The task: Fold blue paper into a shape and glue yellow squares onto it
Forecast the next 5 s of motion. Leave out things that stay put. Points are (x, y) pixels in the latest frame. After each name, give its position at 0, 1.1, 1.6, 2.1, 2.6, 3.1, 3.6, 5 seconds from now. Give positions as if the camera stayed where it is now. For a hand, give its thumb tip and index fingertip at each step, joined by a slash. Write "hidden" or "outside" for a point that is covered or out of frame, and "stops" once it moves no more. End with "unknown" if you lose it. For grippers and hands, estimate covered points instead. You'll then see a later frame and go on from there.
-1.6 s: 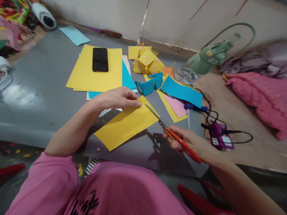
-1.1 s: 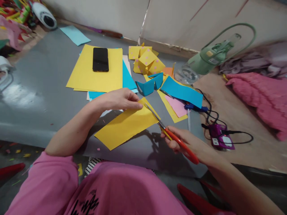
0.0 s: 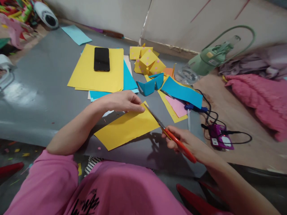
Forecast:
scissors with red and yellow handles: (168, 132) (162, 130) (161, 120) (165, 129) (165, 129) (165, 129) (165, 129) (160, 120)
long yellow paper rectangle: (127, 127) (107, 110) (102, 102) stops
small yellow paper strip: hidden (132, 130) (133, 131) (146, 111) (149, 92) (148, 100) (150, 112) (145, 94)
left hand: (144, 112)/(133, 112) (112, 86)/(109, 90) (127, 125)/(126, 122) (142, 115)/(139, 113) (155, 93)/(148, 95) (152, 100)/(154, 100) (155, 115)/(148, 115) (151, 98)/(143, 97)
right hand: (159, 142)/(163, 139) (156, 138)/(166, 132) (162, 125)/(163, 118) (147, 116)/(146, 117) (157, 96)/(150, 101) (161, 100)/(157, 106) (156, 107)/(159, 110) (168, 126)/(165, 123)

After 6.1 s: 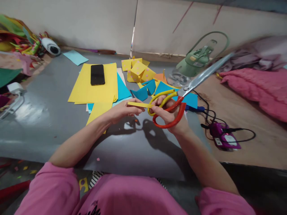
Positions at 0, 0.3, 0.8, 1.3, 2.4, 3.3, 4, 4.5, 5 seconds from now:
scissors with red and yellow handles: (180, 99) (155, 108) (155, 111) (148, 115) (147, 117) (146, 117) (146, 116) (157, 121) (148, 133)
small yellow paper strip: (140, 105) (137, 119) (140, 100) (137, 99) (137, 100) (137, 100) (137, 101) (138, 100) (141, 106)
left hand: (144, 109)/(142, 107) (143, 114)/(140, 116) (140, 96)/(135, 100) (139, 94)/(131, 98) (137, 95)/(132, 99) (137, 96)/(131, 100) (137, 97)/(131, 100) (137, 95)/(133, 99) (144, 99)/(136, 103)
right hand: (151, 106)/(159, 105) (147, 117)/(152, 114) (144, 120)/(150, 112) (144, 121)/(143, 124) (140, 121)/(143, 125) (141, 120)/(144, 126) (140, 121)/(145, 127) (155, 128)/(160, 125) (150, 109)/(144, 106)

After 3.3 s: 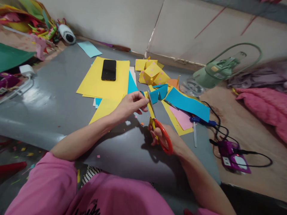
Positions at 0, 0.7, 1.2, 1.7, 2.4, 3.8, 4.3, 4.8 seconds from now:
scissors with red and yellow handles: (156, 122) (155, 122) (166, 129) (155, 140) stops
small yellow paper strip: (148, 103) (148, 104) (150, 104) (153, 110) (156, 110) (156, 114) (159, 112) (156, 111)
left hand: (149, 99)/(143, 103) (149, 100)/(143, 103) (150, 98)/(145, 101) (158, 104)/(148, 106) (156, 113)/(150, 115) (158, 117)/(153, 120) (159, 119)/(154, 119) (160, 117)/(153, 119)
right hand: (150, 125)/(151, 131) (148, 125)/(151, 132) (162, 135)/(167, 133) (161, 115)/(155, 110) (155, 113)/(156, 116) (157, 111)/(158, 116) (162, 106)/(163, 112) (158, 108)/(157, 113)

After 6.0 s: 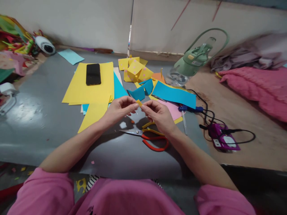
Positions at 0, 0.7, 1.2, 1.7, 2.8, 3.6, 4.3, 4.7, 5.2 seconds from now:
left hand: (143, 103)/(136, 106) (140, 108)/(135, 107) (141, 107)/(136, 108) (140, 110)/(136, 111) (136, 113)/(137, 114) (139, 110)/(136, 112) (137, 104)/(134, 107) (144, 106)/(136, 109) (139, 102)/(135, 102)
right hand: (140, 106)/(142, 110) (142, 110)/(138, 112) (139, 109)/(140, 111) (138, 108)/(142, 110) (137, 109)/(141, 111) (138, 108)/(141, 109) (138, 109)/(142, 112) (138, 109)/(141, 113) (137, 117)/(140, 117)

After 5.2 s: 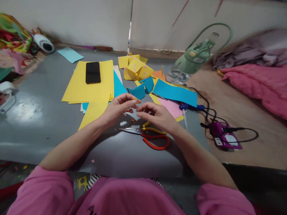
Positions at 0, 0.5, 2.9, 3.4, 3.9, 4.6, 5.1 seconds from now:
scissors with red and yellow handles: (145, 133) (144, 133) hidden hidden (168, 92) (141, 108) (148, 100)
small yellow paper strip: (138, 102) (133, 94) (128, 89) (128, 89) (135, 98) (138, 104) (141, 109)
left hand: (140, 100)/(135, 101) (134, 94)/(134, 90) (130, 87)/(131, 82) (132, 90)/(130, 91) (137, 98)/(134, 100) (136, 116)/(139, 117) (141, 110)/(138, 112)
right hand: (138, 116)/(140, 115) (152, 134)/(152, 130) unknown

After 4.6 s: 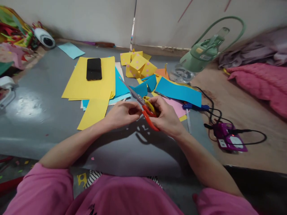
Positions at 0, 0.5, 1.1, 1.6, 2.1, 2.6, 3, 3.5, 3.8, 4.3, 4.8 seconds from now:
scissors with red and yellow handles: (143, 106) (151, 97) (150, 102) (142, 126) stops
small yellow paper strip: (140, 102) (143, 107) (131, 90) (141, 109) (143, 114) (143, 112) (143, 113) (142, 113) (143, 110) (144, 110) (144, 113)
left hand: (138, 115)/(141, 116) (143, 108)/(140, 110) (131, 90)/(126, 90) (143, 110)/(137, 109) (144, 116)/(140, 115) (143, 114)/(140, 115) (141, 114)/(140, 115) (142, 114)/(140, 115) (143, 110)/(140, 113) (143, 111)/(141, 113) (142, 113)/(140, 114)
right hand: (141, 115)/(147, 106) (140, 110)/(148, 102) (143, 112)/(151, 105) (151, 109)/(147, 107) (146, 115)/(142, 118) (144, 113)/(147, 115) (143, 112)/(146, 114) (143, 112)/(146, 114) (144, 111)/(146, 113) (144, 109)/(147, 113) (145, 114)/(148, 116)

